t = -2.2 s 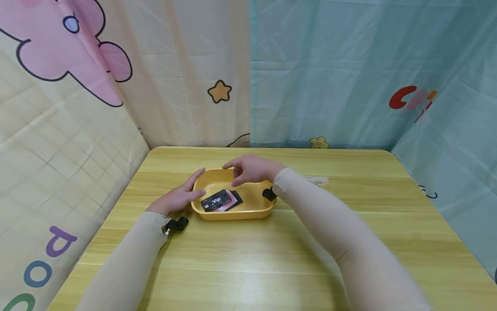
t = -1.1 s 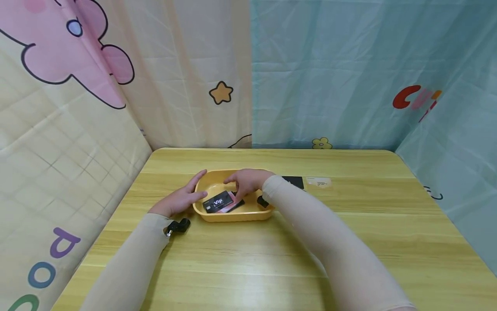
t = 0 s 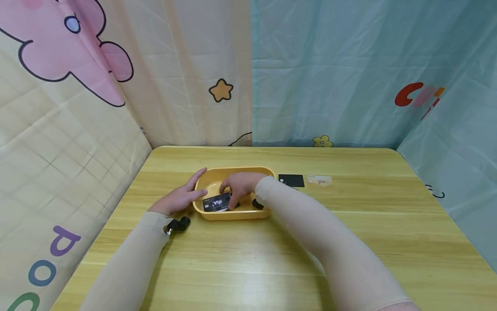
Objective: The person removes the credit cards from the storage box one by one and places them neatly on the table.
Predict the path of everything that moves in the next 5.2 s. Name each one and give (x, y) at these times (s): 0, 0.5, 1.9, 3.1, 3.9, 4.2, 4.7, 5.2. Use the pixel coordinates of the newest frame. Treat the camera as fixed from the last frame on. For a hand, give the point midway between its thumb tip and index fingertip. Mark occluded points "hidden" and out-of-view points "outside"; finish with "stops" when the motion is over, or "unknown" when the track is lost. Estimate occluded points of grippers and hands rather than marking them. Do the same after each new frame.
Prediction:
black VIP card: (217, 202) (217, 202) (217, 199) (226, 187) (242, 175) (255, 169) (287, 165) (324, 168)
right hand: (222, 203) (222, 201) (222, 195) (232, 183) (249, 172) (263, 168) (296, 164) (333, 168)

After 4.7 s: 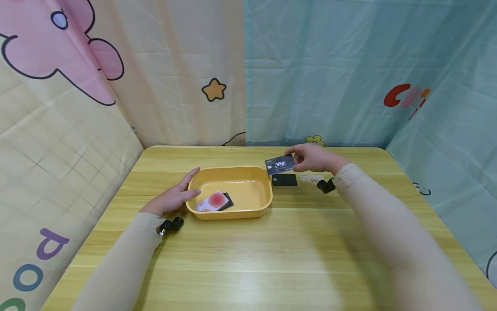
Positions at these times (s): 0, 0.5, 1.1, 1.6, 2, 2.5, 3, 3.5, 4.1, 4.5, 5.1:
black VIP card: (280, 164) (317, 167) (341, 176) (341, 179) stops
right hand: (289, 163) (325, 167) (350, 177) (351, 180) (351, 180) (350, 180) (350, 181) (350, 181) (350, 181) (349, 181) (335, 165)

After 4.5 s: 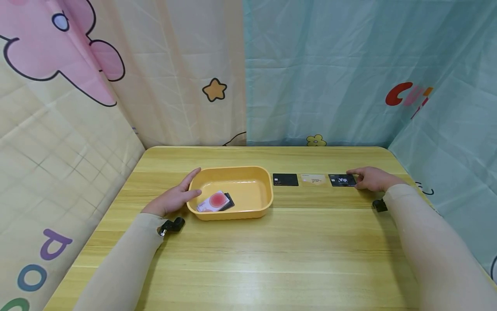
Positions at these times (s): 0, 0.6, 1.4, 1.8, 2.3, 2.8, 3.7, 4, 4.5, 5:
right hand: (351, 181) (337, 164) (272, 159) (255, 162) (240, 168) (226, 175) (218, 194) (222, 198) stops

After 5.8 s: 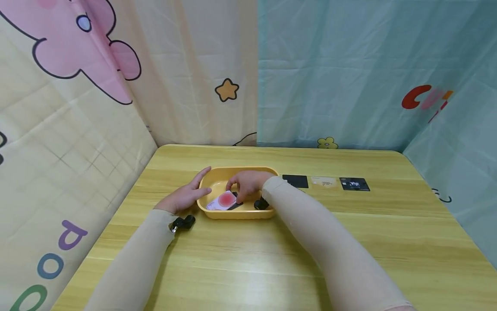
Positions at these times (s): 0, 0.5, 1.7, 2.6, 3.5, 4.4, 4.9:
pink card with red circle: (222, 201) (221, 200) (221, 197) (231, 185) (253, 172) (299, 174) (300, 190)
right hand: (230, 200) (229, 199) (226, 194) (237, 180) (262, 167) (310, 175) (311, 189)

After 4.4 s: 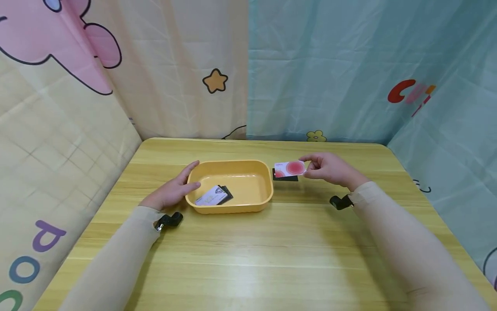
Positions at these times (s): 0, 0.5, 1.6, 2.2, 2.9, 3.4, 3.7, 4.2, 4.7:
pink card with red circle: (290, 168) (291, 184) (288, 193) stops
right hand: (300, 169) (301, 183) (297, 195) stops

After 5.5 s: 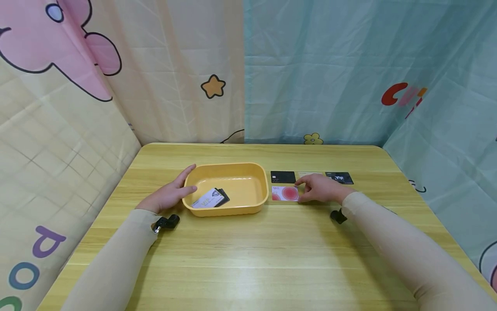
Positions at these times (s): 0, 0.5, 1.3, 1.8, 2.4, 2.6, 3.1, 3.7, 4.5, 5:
right hand: (295, 194) (280, 171) (231, 165) (214, 173) (207, 182) (207, 185) (212, 198) stops

